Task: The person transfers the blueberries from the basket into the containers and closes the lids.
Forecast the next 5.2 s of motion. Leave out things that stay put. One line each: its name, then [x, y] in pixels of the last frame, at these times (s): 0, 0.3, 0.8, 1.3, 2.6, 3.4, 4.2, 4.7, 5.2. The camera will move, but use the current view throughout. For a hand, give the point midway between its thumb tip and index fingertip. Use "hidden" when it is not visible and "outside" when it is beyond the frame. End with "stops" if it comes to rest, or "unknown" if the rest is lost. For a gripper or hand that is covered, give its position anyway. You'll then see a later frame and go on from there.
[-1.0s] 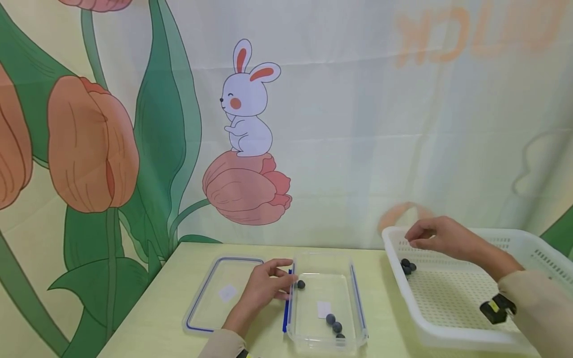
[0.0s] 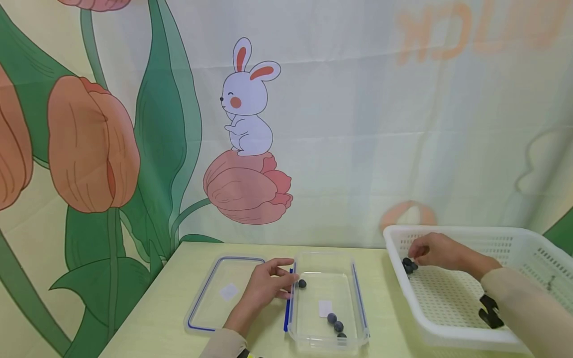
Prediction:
blueberry: [415, 266] [415, 266] [421, 270] [416, 241] [386, 252] [361, 270] [330, 304] [306, 332] [306, 332]
right hand: [402, 255] [405, 258] [410, 263] [403, 237] [378, 248] [354, 266] [326, 297] [322, 302] [340, 281]

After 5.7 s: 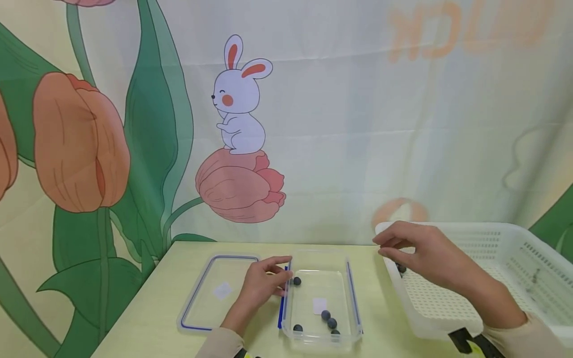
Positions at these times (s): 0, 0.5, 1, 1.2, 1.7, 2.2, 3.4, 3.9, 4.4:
blueberry: [402, 268] [402, 268] [402, 268] [402, 268] [402, 268] [403, 270] [404, 263] [406, 236] [408, 220]
right hand: [371, 244] [388, 229] [392, 235] [392, 240] [392, 258] [396, 263] [396, 258] [395, 232] [398, 219]

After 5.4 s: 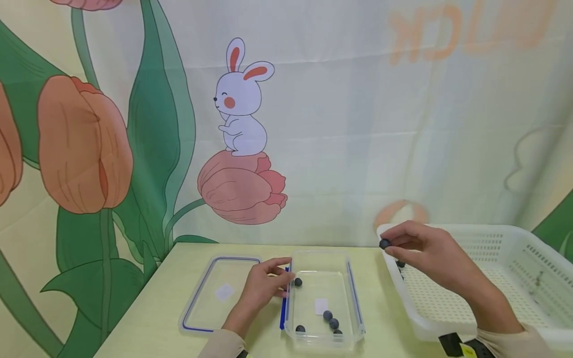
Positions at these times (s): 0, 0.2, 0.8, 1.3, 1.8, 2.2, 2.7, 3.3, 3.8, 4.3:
blueberry: [385, 244] [369, 254] [337, 283] [323, 301] [313, 337] stops
right hand: [376, 240] [362, 250] [331, 277] [318, 293] [319, 295] [337, 271] [364, 245] [384, 227] [393, 233] [393, 250]

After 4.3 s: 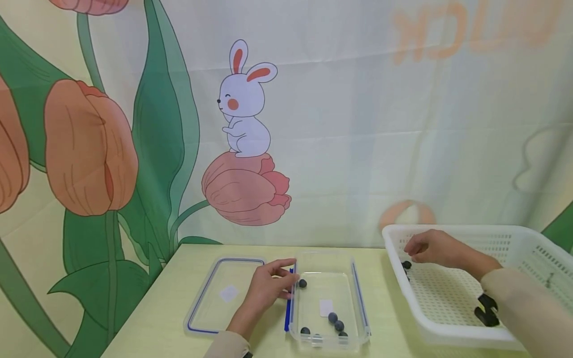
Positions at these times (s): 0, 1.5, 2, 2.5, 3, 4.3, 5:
blueberry: [407, 265] [409, 241] [411, 229] [403, 236] [382, 252] [333, 318] [331, 347]
right hand: [399, 251] [396, 235] [400, 225] [395, 232] [375, 247] [327, 309] [336, 290]

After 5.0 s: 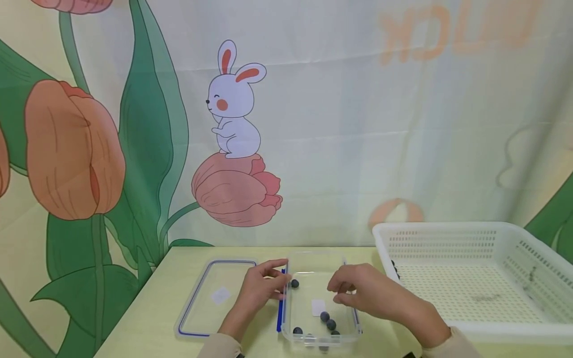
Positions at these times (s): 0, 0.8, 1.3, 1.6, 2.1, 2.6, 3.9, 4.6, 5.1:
blueberry: hidden [398, 276] [398, 276] [398, 276] [398, 276] [399, 276] [402, 234] [393, 242] [377, 256]
right hand: [327, 289] [370, 246] [387, 233] [389, 238] [389, 256] [388, 269] [391, 230] [383, 237] [370, 251]

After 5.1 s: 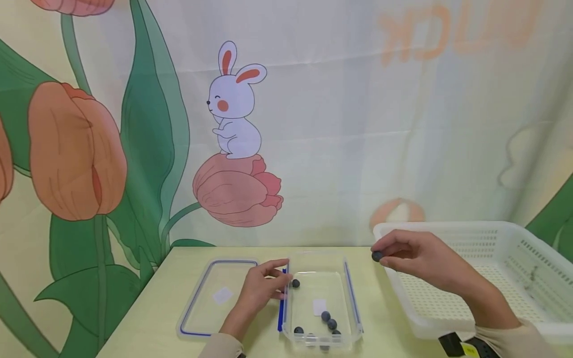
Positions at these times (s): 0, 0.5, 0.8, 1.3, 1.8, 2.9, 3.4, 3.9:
blueberry: [377, 256] [354, 277] [340, 293] [333, 319] [338, 331] stops
right hand: [371, 251] [349, 271] [336, 287] [329, 310] [331, 313] [359, 251] [379, 230] [384, 236]

